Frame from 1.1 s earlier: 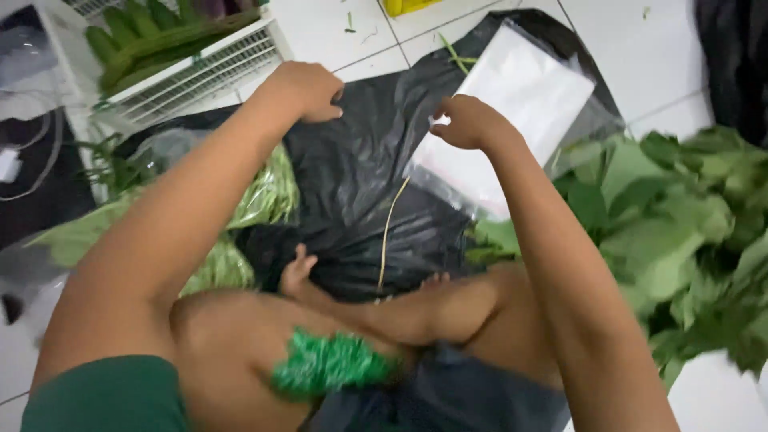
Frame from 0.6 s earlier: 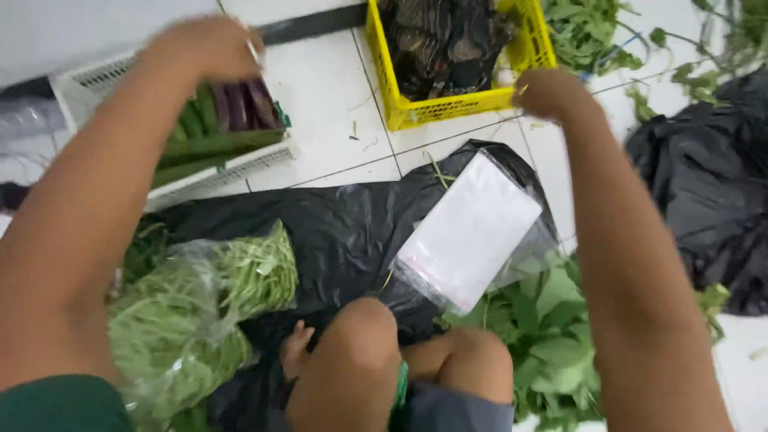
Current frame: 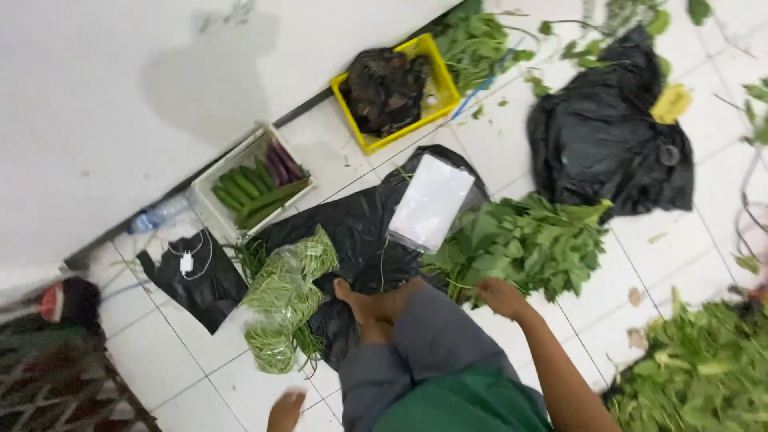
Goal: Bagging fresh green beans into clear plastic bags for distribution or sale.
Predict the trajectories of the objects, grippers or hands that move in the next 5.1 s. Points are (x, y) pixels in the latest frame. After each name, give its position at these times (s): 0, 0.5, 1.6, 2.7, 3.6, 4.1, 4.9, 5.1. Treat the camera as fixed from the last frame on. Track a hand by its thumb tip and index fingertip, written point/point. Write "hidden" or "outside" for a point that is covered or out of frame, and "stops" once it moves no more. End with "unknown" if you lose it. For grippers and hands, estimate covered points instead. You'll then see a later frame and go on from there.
yellow cloth: (671, 103) (671, 103) (671, 103) (671, 103) (612, 185) outside hidden hidden
left hand: (306, 398)/(303, 392) (344, 421)/(339, 413) (355, 251)/(355, 247) (504, 240)/(503, 244) (501, 251)/(493, 263) (352, 358)/(348, 361) outside outside
right hand: (476, 292)/(475, 284) (557, 301)/(552, 301) (644, 366)/(639, 363) (560, 256)/(553, 262) (535, 222)/(533, 225) (435, 385)/(421, 399) outside outside

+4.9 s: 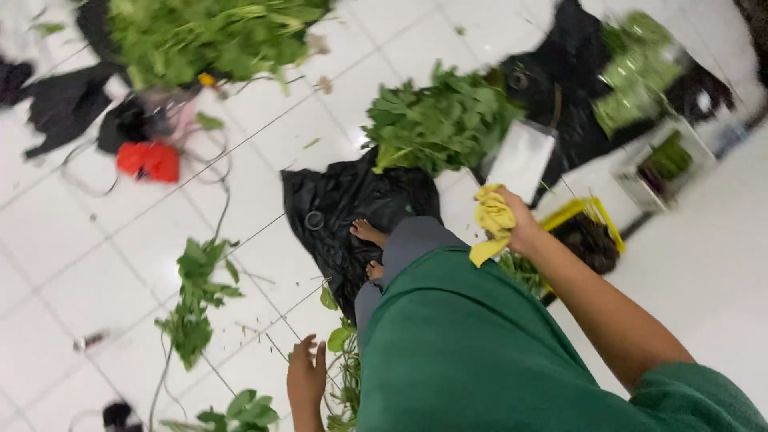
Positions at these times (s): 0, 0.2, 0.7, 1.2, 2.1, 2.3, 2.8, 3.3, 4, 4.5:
yellow cloth: (493, 221) (327, 243) (196, 295) hidden hidden outside outside outside outside (469, 1)
left hand: (326, 345)/(316, 337) (317, 388)/(307, 381) (304, 405)/(298, 400) (327, 298)/(325, 294) (616, 116)/(601, 100) (579, 42)/(576, 16) (459, 75)/(452, 97) outside outside outside
right hand: (498, 191)/(483, 198) (439, 192)/(429, 203) (362, 219)/(358, 229) (443, 137)/(433, 150) (668, 82)/(620, 120) (627, 31)/(597, 42) outside outside outside (458, 4)/(455, 50)

